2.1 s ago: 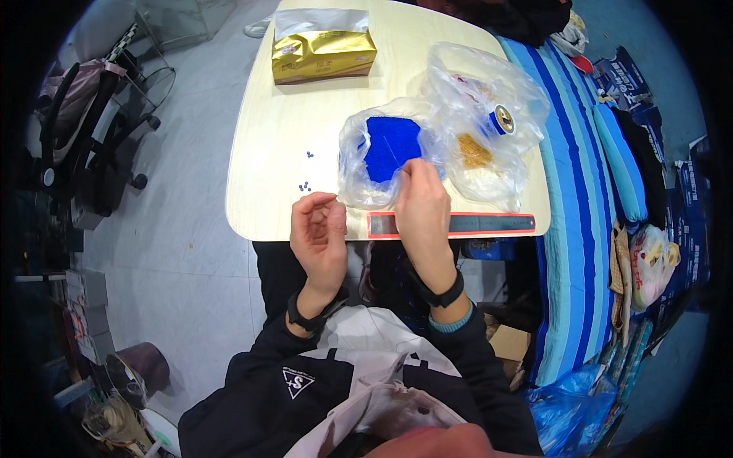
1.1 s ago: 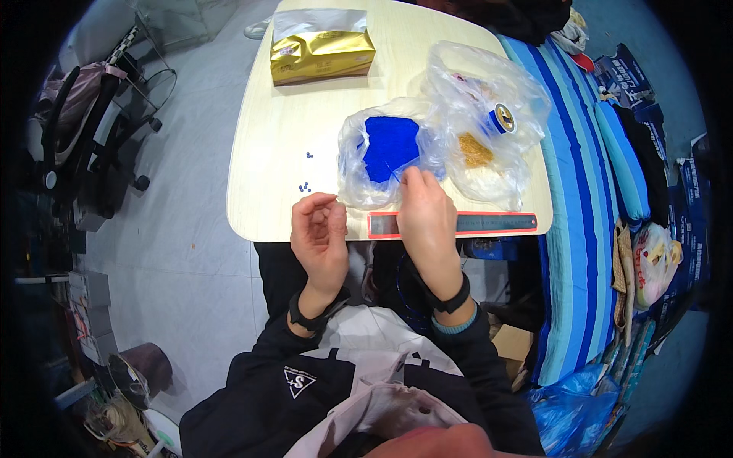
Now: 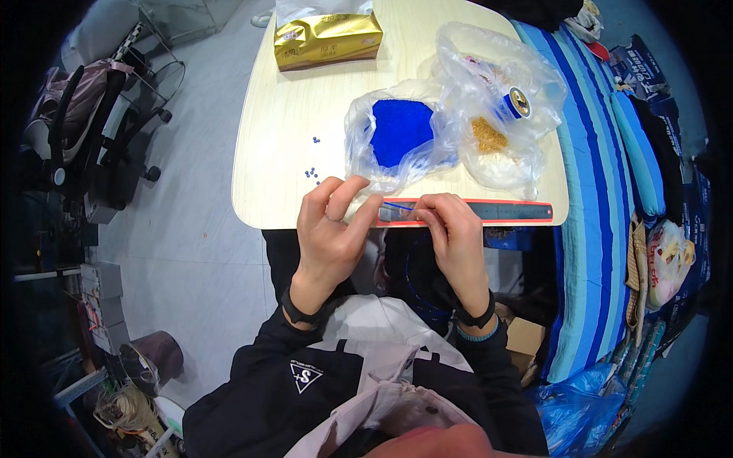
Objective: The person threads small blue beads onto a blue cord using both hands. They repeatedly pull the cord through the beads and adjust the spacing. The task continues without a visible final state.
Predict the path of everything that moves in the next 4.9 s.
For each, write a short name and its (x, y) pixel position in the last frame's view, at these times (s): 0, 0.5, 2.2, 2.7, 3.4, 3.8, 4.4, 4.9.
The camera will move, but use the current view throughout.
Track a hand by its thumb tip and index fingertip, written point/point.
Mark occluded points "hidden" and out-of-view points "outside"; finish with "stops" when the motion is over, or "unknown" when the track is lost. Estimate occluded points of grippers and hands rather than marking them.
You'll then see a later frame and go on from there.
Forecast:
thin beading needle: (397, 206) (390, 213) (391, 210) (392, 210) (393, 211) (425, 214) (424, 215) (362, 209)
blue beaded cord: (415, 286) (410, 280) (411, 272) (412, 273) (414, 277) (417, 267) (426, 265) (401, 261)
left hand: (356, 212)/(377, 197) (361, 216)/(365, 206) (369, 212)/(368, 206) (370, 213)/(369, 204) (369, 214)/(369, 207) (368, 213)/(375, 207) (415, 206)/(415, 194) (380, 192)/(376, 197)

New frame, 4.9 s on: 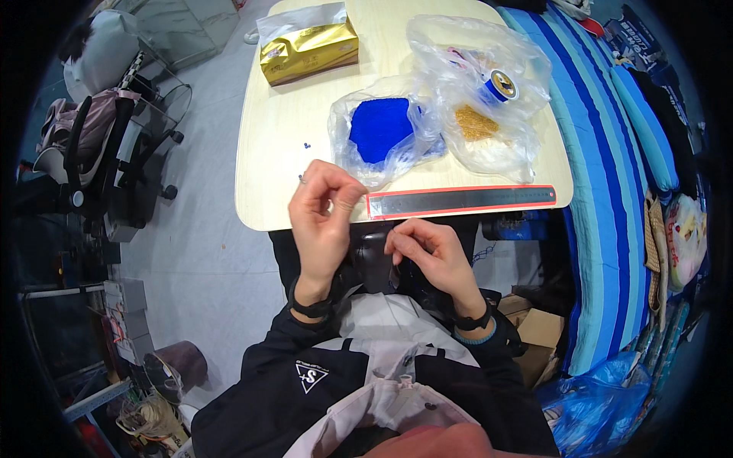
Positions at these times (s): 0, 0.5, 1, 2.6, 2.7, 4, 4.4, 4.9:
thin beading needle: (347, 204) (350, 209) hidden hidden hidden hidden (363, 226) (360, 227)
blue beaded cord: (392, 252) (390, 248) (415, 254) (426, 251) (426, 251) hidden (385, 274) (383, 274)
small blue bead: hidden hidden hidden (296, 186) (296, 186) (334, 199) (337, 201) (352, 217)
left hand: (363, 186)/(359, 192) (370, 187)/(367, 193) (378, 188)/(372, 180) (297, 198)/(289, 189) (299, 197)/(291, 189) (326, 195)/(336, 206) (331, 197)/(337, 204) (341, 212)/(340, 199)
right hand: (395, 239)/(390, 243) (395, 229)/(384, 234) (433, 200)/(426, 195) (461, 184)/(461, 182) (455, 187)/(455, 186) unknown

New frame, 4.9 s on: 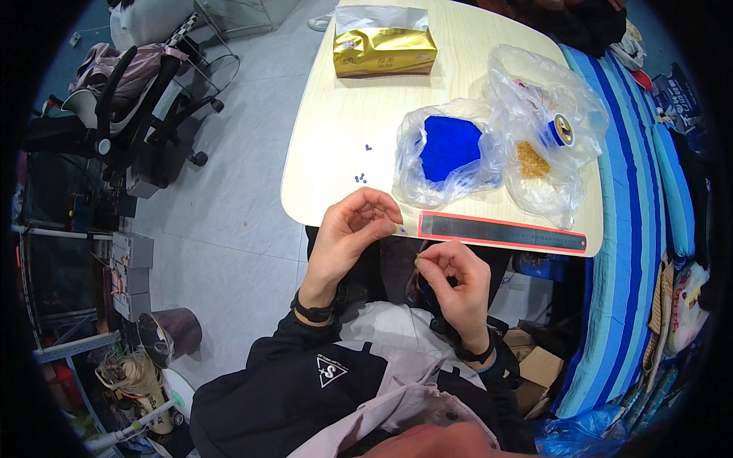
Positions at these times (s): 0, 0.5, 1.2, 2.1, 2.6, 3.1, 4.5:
thin beading needle: (409, 242) hidden hidden (530, 179) (525, 171) (523, 171) hidden
blue beaded cord: (421, 292) (471, 280) (472, 279) (479, 279) stops
right hand: (422, 262)/(426, 254) (543, 203)/(544, 198) (538, 202)/(539, 202) (537, 189)/(538, 188) (535, 183)/(536, 182) (534, 184)/(533, 184) (539, 189)/(539, 188)

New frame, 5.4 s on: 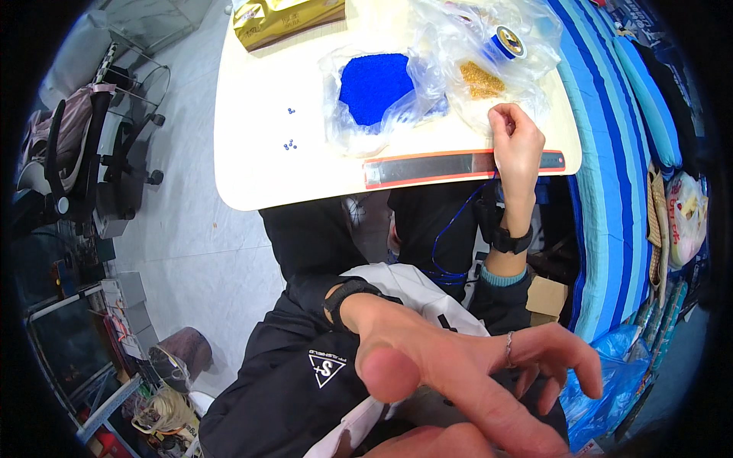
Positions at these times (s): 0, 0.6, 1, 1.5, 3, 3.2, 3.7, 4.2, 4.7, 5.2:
thin beading needle: hidden hidden hidden (499, 158) (512, 174) (507, 177) hidden hidden hidden hidden
blue beaded cord: (444, 231) (445, 228) (451, 223) (473, 223) (507, 217) (502, 220) (469, 208) (458, 237) (367, 317) (435, 424)
left hand: (332, 340)/outside (396, 313)/(527, 390) (473, 159)/(472, 132) (493, 140)/(492, 137) (514, 161)/(511, 160) (507, 164)/(505, 165) (464, 133)/(455, 143) (125, 126)/(137, 126) unknown
right hand: (499, 111)/(500, 111) (503, 122)/(504, 121) (508, 139)/(507, 137) (505, 170)/(503, 168) (515, 184)/(505, 181) (512, 183)/(499, 183) (464, 213)/(455, 222) (532, 257)/(527, 264) (567, 281)/(559, 280) (464, 301)/(393, 272)

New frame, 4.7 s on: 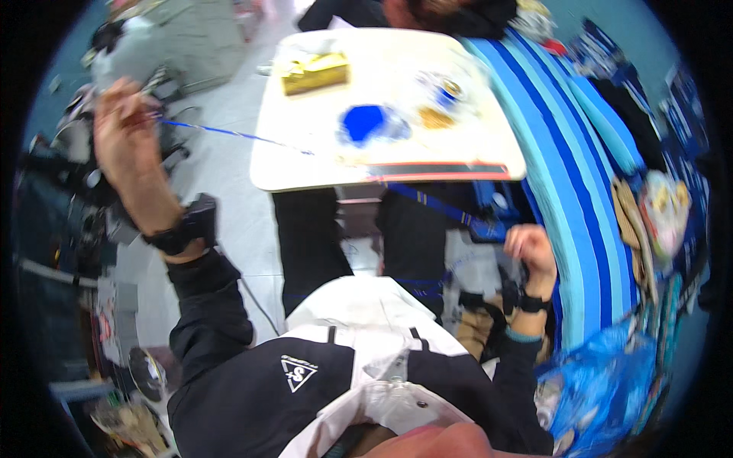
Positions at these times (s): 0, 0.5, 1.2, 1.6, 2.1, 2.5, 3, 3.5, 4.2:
blue beaded cord: (344, 166) (383, 227) (351, 206) (363, 224) (388, 229) (372, 231) (389, 180) (411, 133) (455, 164)
left hand: (124, 90)/(126, 87) (355, 112)/(348, 123) (280, 86)/(289, 98) (336, 160)/(337, 170) (337, 149)/(370, 164) (316, 150)/(330, 163) (92, 166)/(100, 157) (70, 182)/(73, 177) (84, 239)/(87, 234)
right hand: (520, 245)/(514, 250) (390, 157)/(358, 157) (363, 201)/(359, 217) (396, 230)/(393, 239) (404, 228)/(400, 241) (407, 234)/(403, 243) (617, 199)/(606, 209) (657, 191)/(648, 198) (682, 188)/(673, 199)

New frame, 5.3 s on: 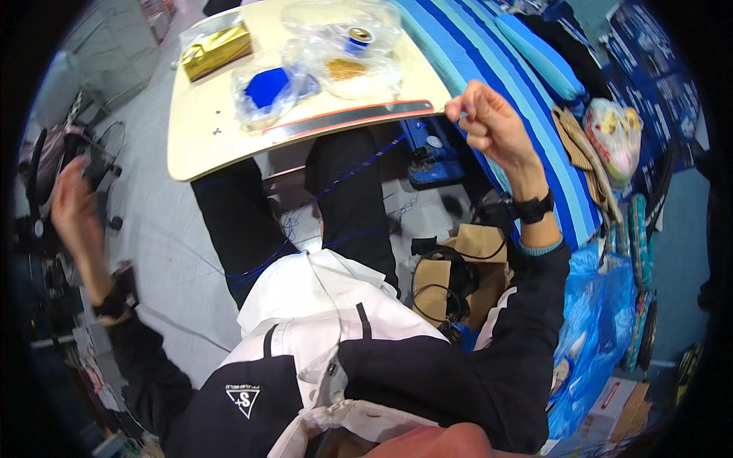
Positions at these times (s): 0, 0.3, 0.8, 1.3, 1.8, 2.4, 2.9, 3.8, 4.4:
thin beading needle: hidden hidden (341, 151) (346, 165) (345, 171) hidden hidden (326, 146) (334, 152)
blue beaded cord: (361, 168) (362, 156) (361, 178) (358, 192) (354, 205) (357, 203) (361, 209) (353, 187) (355, 194)
left hand: (76, 182)/(77, 165) (350, 169)/(369, 151) (347, 186)/(349, 190) (343, 198)/(345, 203) (339, 202)/(345, 200) (346, 209)/(350, 201) (335, 215)/(342, 219) (343, 195)/(341, 180) (346, 204)/(349, 194)
right hand: (481, 91)/(474, 113) (428, 105)/(428, 130) (386, 179)/(373, 181) (362, 179)/(352, 183) (359, 203)/(356, 198) (366, 201)/(359, 193) (365, 204)/(355, 202) (362, 191)/(365, 183) (364, 193)/(364, 182)

